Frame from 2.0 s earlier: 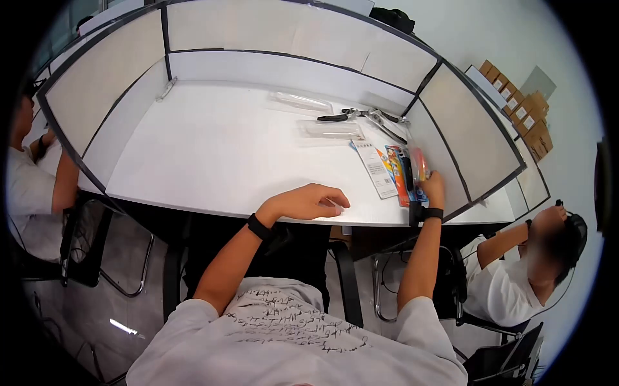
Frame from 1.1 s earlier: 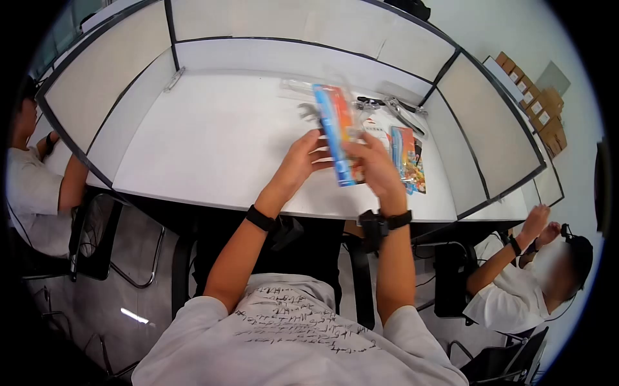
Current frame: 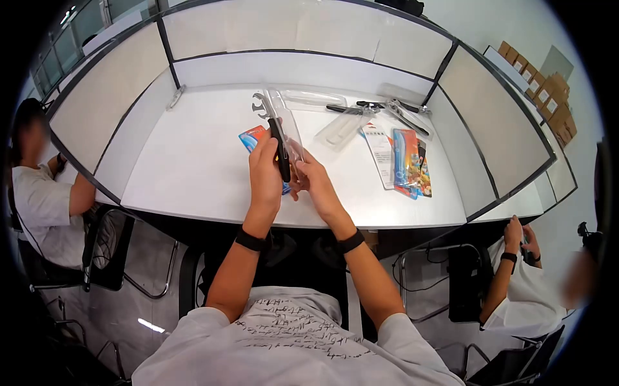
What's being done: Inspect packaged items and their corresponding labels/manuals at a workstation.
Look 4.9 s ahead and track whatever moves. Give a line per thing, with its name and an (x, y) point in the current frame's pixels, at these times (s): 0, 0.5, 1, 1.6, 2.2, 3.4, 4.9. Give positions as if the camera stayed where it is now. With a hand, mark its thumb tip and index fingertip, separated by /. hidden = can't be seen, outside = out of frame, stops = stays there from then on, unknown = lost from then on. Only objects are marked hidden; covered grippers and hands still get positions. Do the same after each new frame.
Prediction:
blue and orange backing card with white printed reverse: (261, 150) (261, 150) (261, 150) (261, 150) (266, 156) (315, 165) (429, 119)
metal gripper tool with black handle: (275, 135) (254, 135) (237, 129) (262, 130) (215, 144) (216, 136) (320, 177)
clear plastic blister shell: (287, 130) (291, 120) (284, 118) (269, 129) (212, 144) (214, 135) (326, 170)
left hand: (276, 135)/(284, 123) (259, 132)/(261, 127) (243, 124)/(245, 122) (270, 133)/(244, 129) (211, 136)/(217, 136) (223, 131)/(210, 117) (324, 185)/(336, 159)
right hand: (297, 156)/(285, 141) (315, 146)/(276, 137) (316, 145)/(276, 145) (296, 154)/(276, 169) (276, 183)/(281, 156) (346, 166)/(344, 157) (411, 141)/(413, 136)

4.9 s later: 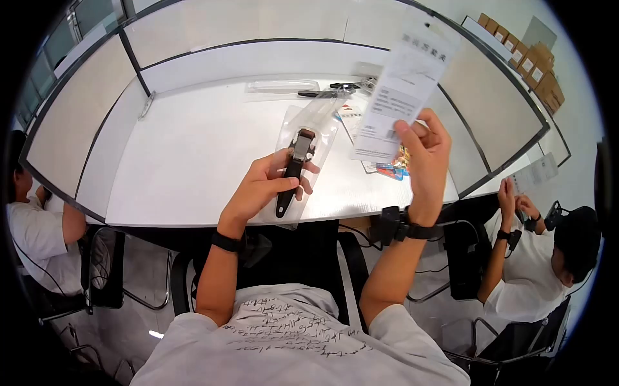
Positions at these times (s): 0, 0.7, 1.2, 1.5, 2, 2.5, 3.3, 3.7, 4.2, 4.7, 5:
blue and orange backing card with white printed reverse: (404, 92) (394, 77) (388, 82) (383, 77) (379, 83) (345, 106) (346, 114) (343, 126) (340, 150) (321, 158) (344, 139)
metal gripper tool with black handle: (294, 171) (300, 180) (304, 184) (300, 183) (300, 180) (297, 185) (299, 185) (300, 198) (305, 213) (295, 214) hidden
clear plastic blister shell: (300, 162) (304, 176) (308, 182) (304, 181) (304, 178) (303, 184) (305, 189) (305, 201) (307, 218) (312, 182) (336, 145)
left hand: (299, 179)/(310, 149) (303, 184)/(313, 154) (305, 192)/(319, 158) (303, 189)/(311, 135) (303, 187)/(304, 128) (302, 190)/(301, 135) (304, 192)/(305, 142) (312, 168)/(320, 161) (315, 177)/(322, 152) (298, 169)/(308, 146) (305, 173)/(307, 145)
right hand: (389, 120)/(391, 114) (377, 104)/(377, 97) (374, 101)/(372, 88) (367, 104)/(365, 89) (360, 107)/(361, 92) (341, 129)/(337, 114) (335, 141)/(335, 127) (339, 136)/(341, 119) (360, 114)/(363, 98) (344, 135)/(349, 105) (371, 122)/(383, 99)

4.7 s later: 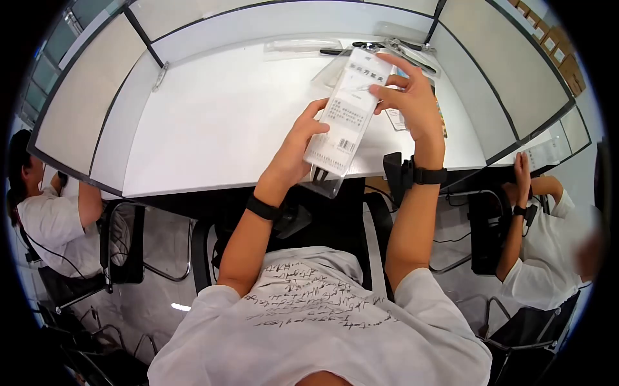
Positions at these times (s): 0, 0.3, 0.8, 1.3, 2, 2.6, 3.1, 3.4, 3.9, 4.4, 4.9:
blue and orange backing card with white printed reverse: (348, 114) (372, 95) (373, 92) (370, 89) (360, 90) (334, 81) (339, 91) (337, 92) (421, 82) (552, 164) (514, 164)
clear plastic blister shell: (339, 140) (363, 102) (368, 97) (366, 92) (358, 90) (334, 81) (339, 91) (337, 92) (421, 82) (552, 164) (514, 164)
left hand: (325, 125)/(334, 103) (331, 130)/(332, 102) (329, 135)/(332, 98) (321, 127)/(328, 99) (310, 115)/(313, 88) (299, 104)/(299, 98) (302, 111)/(295, 98) (300, 112)/(292, 97) (321, 120)/(296, 65) (323, 117)/(324, 93) (327, 121)/(332, 101)
right hand: (372, 91)/(375, 62) (399, 80)/(410, 58) (400, 81)/(411, 55) (399, 79)/(409, 53) (394, 72)/(396, 55) (386, 70)/(387, 50) (404, 76)/(404, 71) (402, 76)/(402, 75) (485, 102)/(478, 104) (538, 189)/(528, 185) (506, 162)/(503, 161)

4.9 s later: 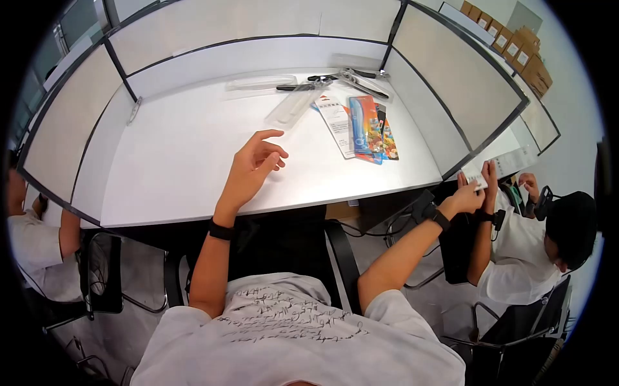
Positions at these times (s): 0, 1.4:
blue and orange backing card: (365, 125) (378, 98)
left hand: (281, 154)/(286, 135) (284, 156)/(294, 149)
right hand: (468, 174)/(464, 173) (372, 107)/(388, 104)

